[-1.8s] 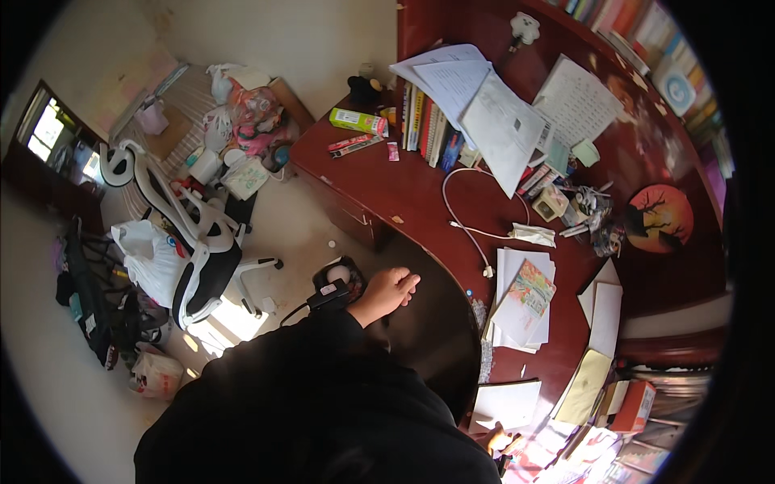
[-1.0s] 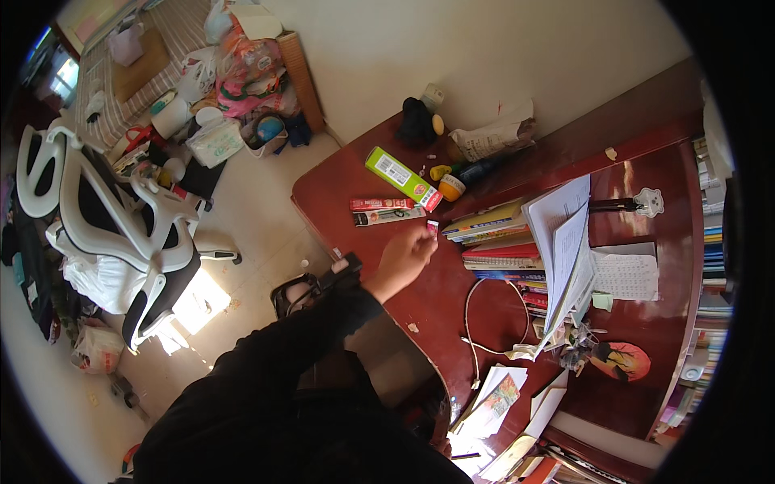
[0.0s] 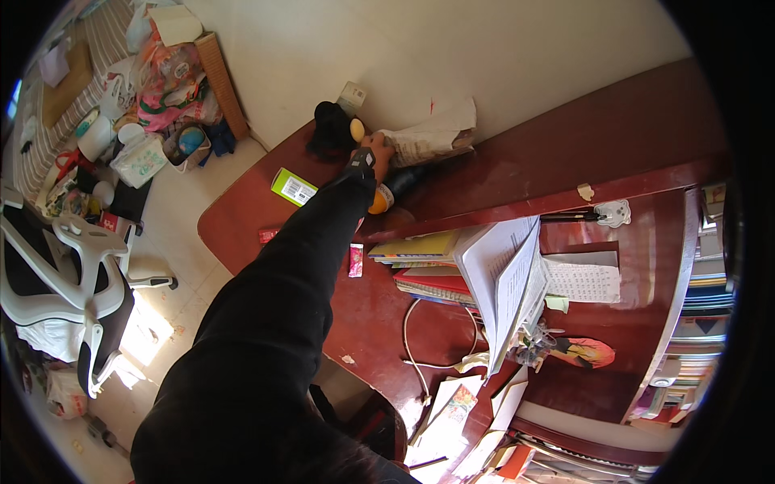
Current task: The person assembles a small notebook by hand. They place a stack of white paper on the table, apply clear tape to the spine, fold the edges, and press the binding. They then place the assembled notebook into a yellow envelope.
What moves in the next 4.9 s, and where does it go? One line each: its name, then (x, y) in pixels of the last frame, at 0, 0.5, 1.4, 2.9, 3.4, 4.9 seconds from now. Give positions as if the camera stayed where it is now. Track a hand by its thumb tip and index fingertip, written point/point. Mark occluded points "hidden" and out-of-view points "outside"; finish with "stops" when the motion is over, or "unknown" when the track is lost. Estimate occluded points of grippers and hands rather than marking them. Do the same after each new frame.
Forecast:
roll of yellowish clear packing tape: hidden (383, 169) (324, 390) outside (386, 481) (387, 481)
small stack of white paper: (430, 469) (430, 469) (430, 469) (430, 469) (432, 483) outside
left hand: (382, 159)/(391, 151) (384, 149)/(385, 144) (308, 379)/(330, 365) (422, 471)/(430, 462) (425, 466)/(433, 459) (416, 470)/(419, 471)
right hand: (388, 449)/(391, 448) (388, 447)/(390, 447) (374, 442)/(376, 440) outside outside/(394, 480) outside/(395, 480)

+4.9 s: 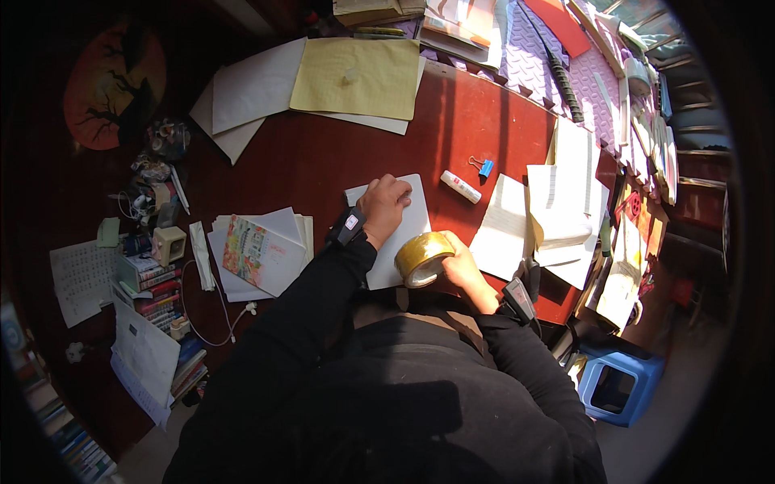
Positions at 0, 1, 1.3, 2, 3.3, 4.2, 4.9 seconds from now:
roll of yellowish clear packing tape: (424, 258) (423, 253) (434, 259) (456, 269) (455, 267) (446, 271) (441, 266)
left hand: (407, 200)/(406, 195) (349, 174)/(341, 172) (415, 244)/(426, 237) (434, 308)/(455, 256) (440, 300)/(453, 276) (435, 282)/(436, 291) (424, 286)/(445, 277)
right hand: (442, 261)/(427, 239) (440, 257)/(426, 234) (447, 263)/(438, 232) (450, 256)/(426, 241) (450, 241)/(445, 211) (441, 247)/(439, 219) (453, 240)/(444, 219)

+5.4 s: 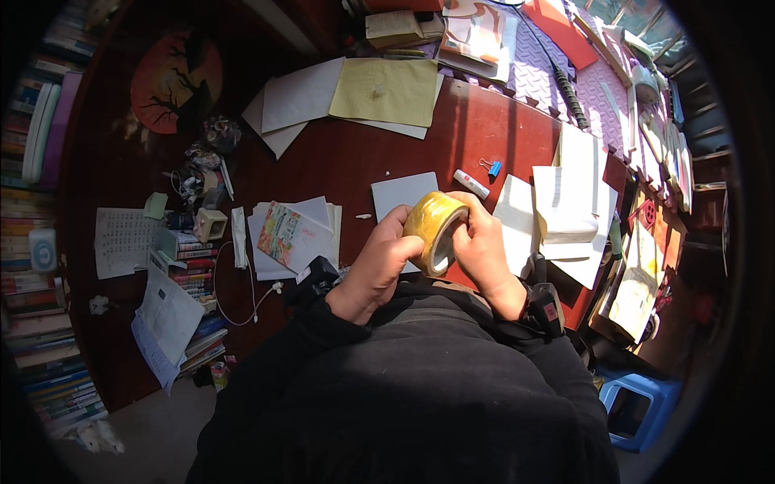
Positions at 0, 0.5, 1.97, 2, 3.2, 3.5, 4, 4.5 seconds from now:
roll of yellowish clear packing tape: (435, 232) (433, 234) (453, 217) (453, 220) (451, 231) (459, 226) (455, 231) (455, 240)
left hand: (424, 242)/(434, 219) (418, 243)/(430, 218) (436, 237)/(442, 209) (435, 235)/(440, 208) (409, 208)/(405, 215) (429, 206)/(425, 210) (448, 199)/(445, 196) (449, 221)/(438, 218)
right hand: (461, 219)/(450, 196) (462, 223)/(451, 196) (433, 229)/(419, 224) (431, 229)/(420, 217) (461, 212)/(455, 180) (461, 205)/(459, 170) (462, 211)/(455, 177) (456, 225)/(450, 189)

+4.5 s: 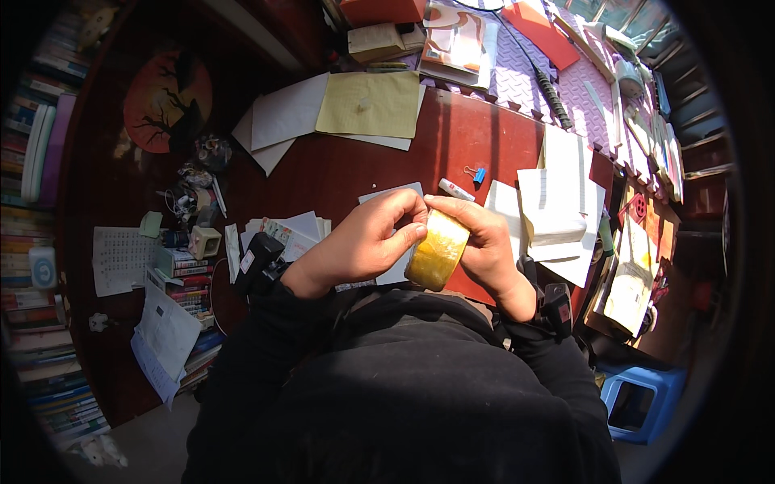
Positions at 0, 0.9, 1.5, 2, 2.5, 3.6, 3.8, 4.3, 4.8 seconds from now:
roll of yellowish clear packing tape: (437, 248) (433, 252) (433, 257) (442, 252) (437, 258) (420, 251) (437, 260) (446, 280) (448, 321)
strip of clear tape: hidden hidden hidden (407, 258) (395, 235) (373, 212) (366, 225) (386, 248) (372, 303)
left hand: (430, 230)/(419, 228) (410, 247)/(409, 232) (406, 245)/(408, 241) (396, 250)/(392, 255) (366, 207)/(359, 214) (343, 205)/(332, 205) (323, 213)/(315, 213) (369, 253)/(354, 257) (346, 281)/(323, 286)
right hand: (438, 234)/(431, 199) (451, 243)/(428, 203) (451, 246)/(428, 212) (456, 231)/(440, 209) (433, 261)/(424, 234) (417, 229)/(412, 228) (424, 243)/(427, 242) (425, 273)/(430, 263) (420, 310)/(427, 309)

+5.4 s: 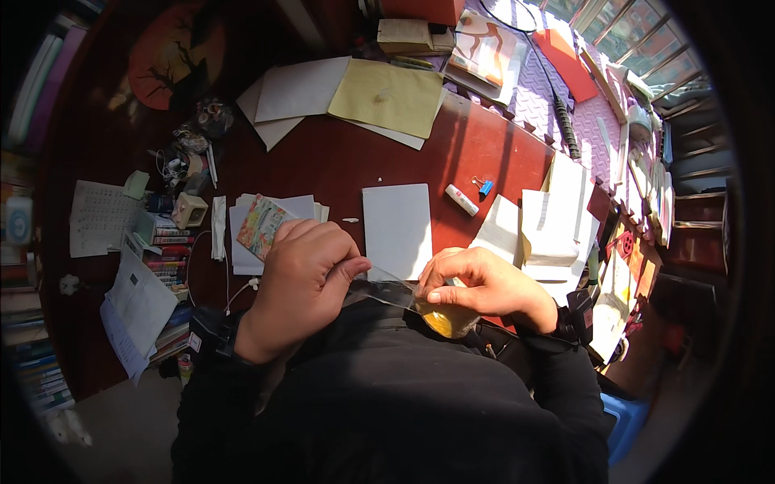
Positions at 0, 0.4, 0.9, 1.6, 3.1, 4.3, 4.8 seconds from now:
roll of yellowish clear packing tape: (449, 312) (445, 270) (423, 227) (392, 252) (419, 261) (408, 271) (436, 352)
strip of clear tape: (387, 288) (402, 256) (382, 221) (373, 230) (373, 255) (380, 295) (361, 449)
left hand: (366, 264)/(346, 267) (381, 242)/(369, 244) (357, 215)/(349, 220) (374, 212)/(363, 206) (365, 239)/(362, 237) (360, 279)/(350, 284) (319, 474)/(300, 453)
right hand: (434, 298)/(438, 296) (428, 254)/(428, 258) (414, 215)/(413, 212) (394, 264)/(388, 233) (403, 271)/(406, 261) (400, 294)/(403, 284) (453, 427)/(441, 433)

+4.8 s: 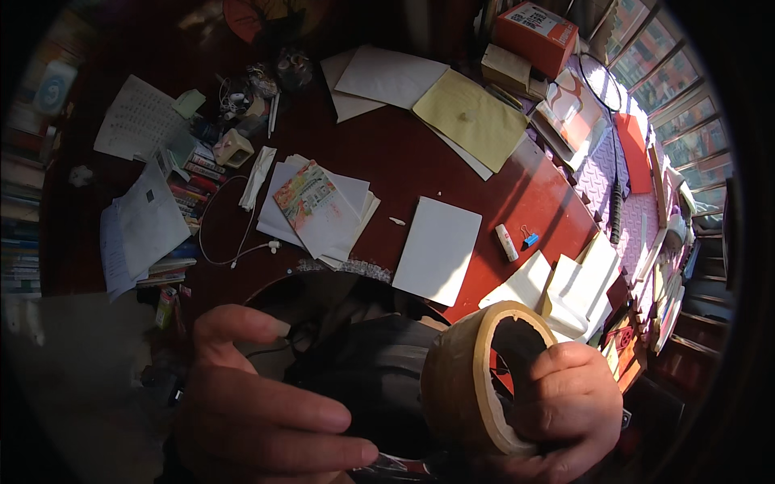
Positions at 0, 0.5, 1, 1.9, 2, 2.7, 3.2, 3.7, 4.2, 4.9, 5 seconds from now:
roll of yellowish clear packing tape: (490, 381) (527, 392) (559, 376) (607, 373) (606, 374) (542, 180) (529, 183) stops
small stack of white paper: (437, 249) (437, 249) (437, 249) (437, 249) (437, 249) (437, 249) (437, 249) (433, 253) (436, 255) (450, 255) (455, 251)
strip of clear tape: (400, 465) hidden hidden hidden hidden (386, 228) (384, 229) (390, 223) (416, 241) (445, 243) (452, 244)
left hand: (339, 483)/(327, 459) outside outside outside outside (376, 213)/(365, 218) (373, 216)/(365, 220) (387, 210)/(376, 214) (414, 240)/(408, 235) (440, 264)/(431, 255) (446, 268)/(435, 257)
right hand: (487, 455)/(491, 458) outside outside (545, 465)/(554, 465) (570, 471)/(588, 475) (525, 189)/(525, 182) (517, 195)/(529, 174) (436, 228)/(445, 206) (440, 230)/(446, 208) (463, 238)/(467, 227) (474, 246)/(479, 234)

